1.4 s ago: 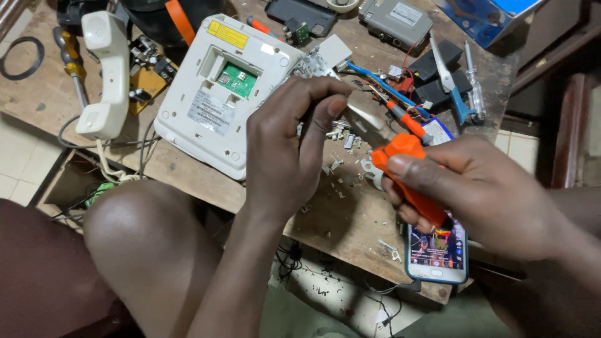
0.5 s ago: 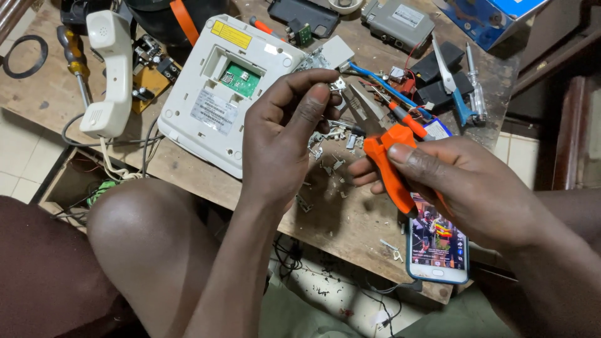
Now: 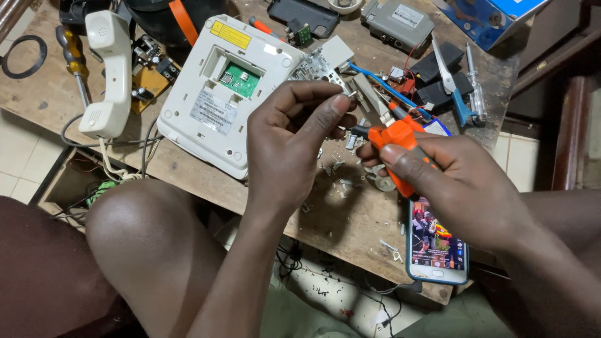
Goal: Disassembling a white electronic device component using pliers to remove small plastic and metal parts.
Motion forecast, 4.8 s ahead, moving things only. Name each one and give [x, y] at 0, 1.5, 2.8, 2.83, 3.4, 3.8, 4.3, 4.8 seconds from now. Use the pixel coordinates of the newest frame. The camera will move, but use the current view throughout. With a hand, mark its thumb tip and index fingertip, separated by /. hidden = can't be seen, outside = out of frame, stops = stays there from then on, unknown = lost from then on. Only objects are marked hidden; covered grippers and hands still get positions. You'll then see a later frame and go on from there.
left hand: [345, 101]/[341, 93] [348, 107]/[339, 89] [345, 110]/[338, 112] [342, 108]/[337, 118] [340, 99]/[342, 117] [357, 108]/[345, 116] [357, 107]/[349, 109] [337, 97]/[347, 132]
right hand: [388, 152]/[364, 155] [369, 164]/[374, 160] [378, 161]/[377, 130] [377, 162]/[375, 132] [381, 161]/[380, 148] [380, 157]/[380, 151] [383, 159]/[383, 146] [386, 159]/[383, 145]

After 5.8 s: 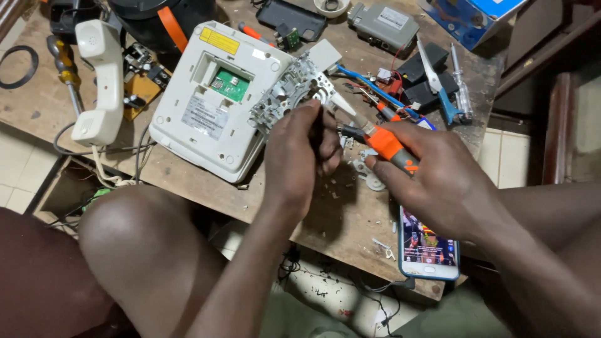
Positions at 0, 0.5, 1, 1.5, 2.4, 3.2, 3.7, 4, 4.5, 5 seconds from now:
orange-handled pliers: [384, 143] [386, 144] [377, 148] [382, 147] [378, 145] [384, 142] [364, 152] [363, 151] [342, 167] [317, 188]
small metal and plastic part: [322, 100] [335, 104] hidden hidden hidden hidden [315, 104] [307, 100] [295, 93] [282, 86]
left hand: [311, 104]/[331, 131] [327, 103]/[343, 126] [320, 98]/[333, 91] [345, 98]/[328, 99] [310, 98]/[316, 120] [317, 86]/[314, 114] [304, 105]/[320, 141] [290, 97]/[312, 129] [272, 95]/[279, 92] [281, 91]/[272, 84]
right hand: [369, 159]/[366, 142] [368, 160]/[368, 144] [376, 168]/[350, 179] [371, 170]/[385, 188] [366, 167]/[365, 161] [373, 164]/[369, 149] [368, 179]/[365, 130] [353, 171]/[368, 173] [342, 191]/[356, 189] [320, 220]/[333, 203]

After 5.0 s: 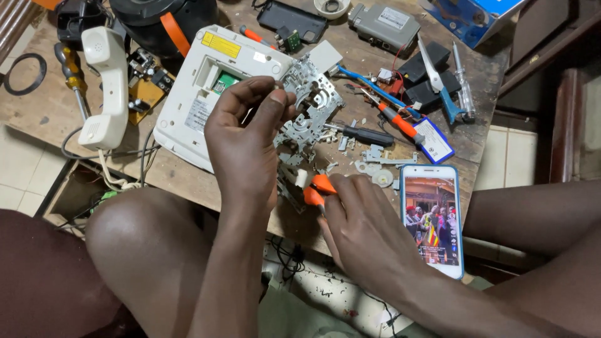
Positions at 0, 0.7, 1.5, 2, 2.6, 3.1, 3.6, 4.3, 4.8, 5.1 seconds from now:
orange-handled pliers: [317, 189] [333, 205] [333, 205] [311, 193] [334, 166] [373, 135] [367, 152] [357, 160] stops
small metal and plastic part: [281, 87] [370, 130] [362, 128] [321, 124] [276, 105] [345, 144] [324, 149] hidden hidden hidden
left hand: [279, 92]/[271, 85] [363, 131]/[365, 125] [359, 133]/[363, 115] [314, 124]/[330, 111] [267, 102]/[277, 96] [343, 149]/[342, 134] [327, 156]/[313, 142] [321, 154]/[317, 140] [317, 160]/[323, 140] [318, 158]/[323, 141]
right hand: [321, 220]/[334, 203] [369, 139]/[374, 127] [378, 132]/[379, 123] [332, 202]/[336, 170] [353, 178]/[338, 168] [387, 149]/[382, 131] [389, 163]/[384, 145] [378, 170]/[373, 153] [377, 173]/[372, 159] [374, 174]/[374, 170]

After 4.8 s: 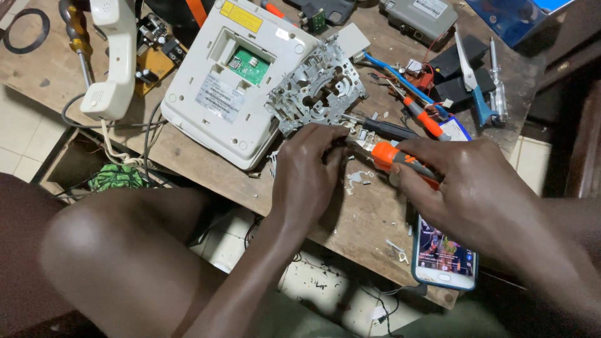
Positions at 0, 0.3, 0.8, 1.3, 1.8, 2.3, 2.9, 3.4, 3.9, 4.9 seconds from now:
orange-handled pliers: [385, 156] [385, 156] [384, 157] [387, 137] [398, 132] [380, 137] [375, 132] [417, 129] [410, 135] [396, 138]
small metal and plastic part: hidden hidden hidden hidden [352, 133] hidden hidden [366, 138] [368, 141] hidden
left hand: [335, 150]/[345, 129] [337, 148]/[345, 130] [332, 148]/[346, 138] [334, 147]/[334, 145] [344, 134]/[344, 132] [343, 147]/[345, 129] [346, 146]/[348, 136] [363, 146]/[361, 135] [368, 139]/[368, 134] [368, 156]/[355, 103]
right hand: [402, 170]/[396, 154] [398, 170]/[397, 166] [395, 174]/[397, 157] [412, 142]/[419, 125] [414, 125]/[430, 109] [388, 147]/[403, 120] [391, 140]/[404, 113] [442, 103]/[450, 100] [434, 110]/[436, 96] [397, 120]/[415, 117]

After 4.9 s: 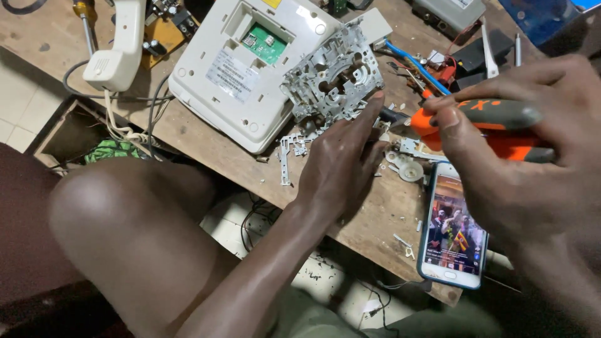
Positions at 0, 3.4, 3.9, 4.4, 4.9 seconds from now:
orange-handled pliers: [432, 126] [345, 148] [357, 147] [385, 139] [405, 138]
right hand: [430, 108]/[447, 107] [340, 199]/[335, 177] [345, 203]/[337, 173] [357, 203]/[349, 184] [419, 148]/[419, 136]

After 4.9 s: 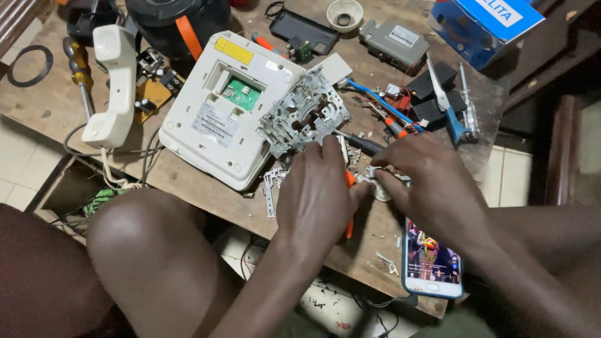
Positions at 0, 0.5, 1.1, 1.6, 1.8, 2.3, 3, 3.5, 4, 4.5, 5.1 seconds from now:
orange-handled pliers: [349, 179] [349, 179] [349, 179] [325, 170] [331, 169] [334, 160] [364, 181] [366, 184] [365, 184] stops
small metal and plastic part: hidden hidden [356, 147] [309, 121] [307, 119] [309, 116] [320, 117] [321, 128] [329, 131] [326, 121] [329, 127]
left hand: [367, 187]/[334, 156] [341, 176]/[326, 155] [353, 150]/[357, 142] [301, 125]/[304, 115] [297, 123]/[301, 115] [301, 123]/[303, 114] [310, 122]/[315, 108] [313, 129]/[324, 121] [320, 134]/[325, 124] [316, 123]/[330, 109] [321, 124]/[328, 118]
right hand: [376, 174]/[374, 164] [350, 168]/[347, 148] [361, 154]/[365, 148] [323, 197]/[335, 158] [332, 194]/[341, 156] [351, 176]/[353, 153] [386, 167]/[342, 210] [386, 184]/[351, 221] [374, 189]/[350, 225] [368, 196]/[364, 231] [365, 192]/[354, 217]

